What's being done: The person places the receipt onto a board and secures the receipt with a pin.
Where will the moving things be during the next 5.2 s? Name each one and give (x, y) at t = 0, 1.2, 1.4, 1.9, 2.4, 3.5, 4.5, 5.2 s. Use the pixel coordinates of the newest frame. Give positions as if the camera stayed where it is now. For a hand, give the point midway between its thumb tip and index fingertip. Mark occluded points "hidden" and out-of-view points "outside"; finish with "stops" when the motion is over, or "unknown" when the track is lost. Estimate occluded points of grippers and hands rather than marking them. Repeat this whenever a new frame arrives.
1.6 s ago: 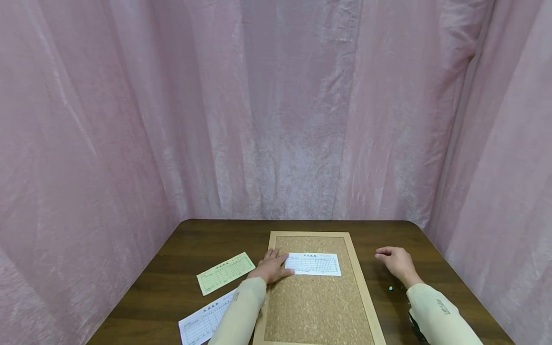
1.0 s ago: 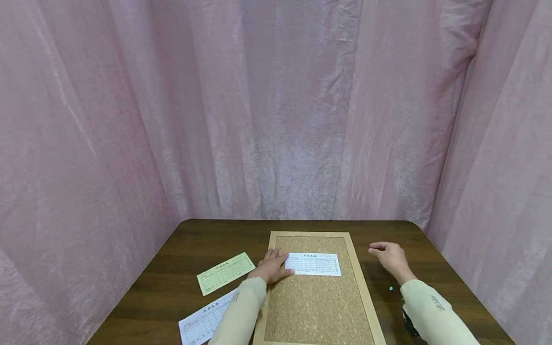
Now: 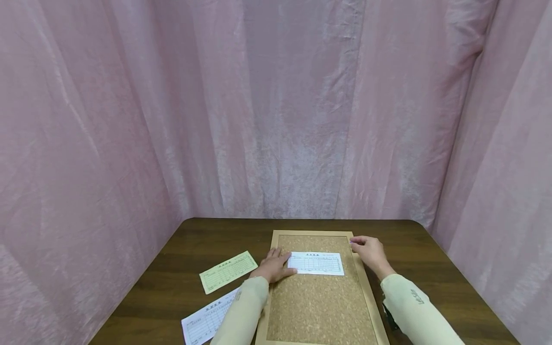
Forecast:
purple push pin: (351, 243) (331, 244) (328, 244) (321, 247) (318, 249) (312, 253) stops
right hand: (348, 242) (327, 244) (325, 243) (318, 246) (315, 247) (310, 251) stops

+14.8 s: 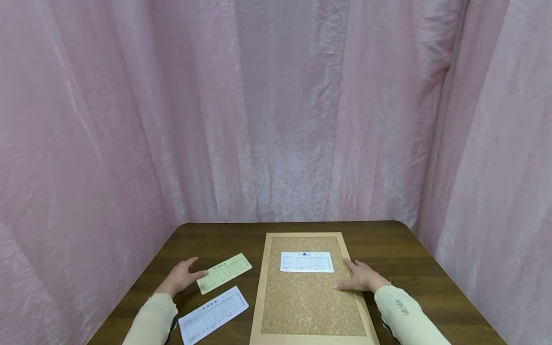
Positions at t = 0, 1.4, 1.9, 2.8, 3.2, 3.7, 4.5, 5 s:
left hand: (200, 264) (199, 269) (197, 274) stops

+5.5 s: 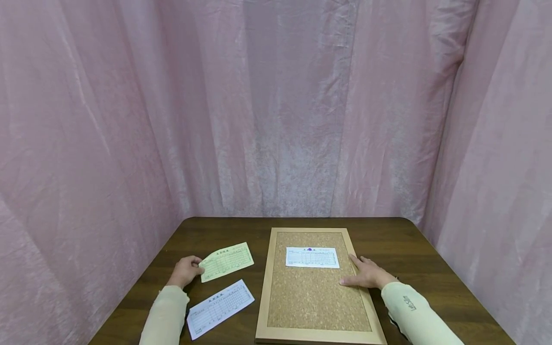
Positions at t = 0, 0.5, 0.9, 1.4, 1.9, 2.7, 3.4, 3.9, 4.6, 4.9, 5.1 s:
light green receipt: (226, 262) (228, 265) (227, 266) (233, 264) (238, 267) (237, 267) (237, 266) (237, 265) (236, 258) stops
left hand: (201, 266) (201, 265) (202, 264) (203, 259) (209, 263) (211, 268) (212, 267) (212, 267) (212, 261) (211, 255) (212, 254)

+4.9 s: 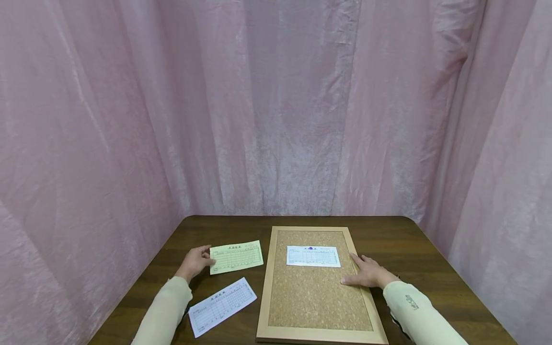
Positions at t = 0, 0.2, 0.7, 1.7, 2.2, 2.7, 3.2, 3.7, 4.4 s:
light green receipt: (236, 257) (237, 257) (233, 257) (227, 258) (227, 262) (232, 246) (240, 238) (250, 234) (265, 236)
left hand: (211, 253) (212, 253) (210, 249) (202, 255) (201, 257) (207, 242) (214, 235) (224, 231) (239, 233)

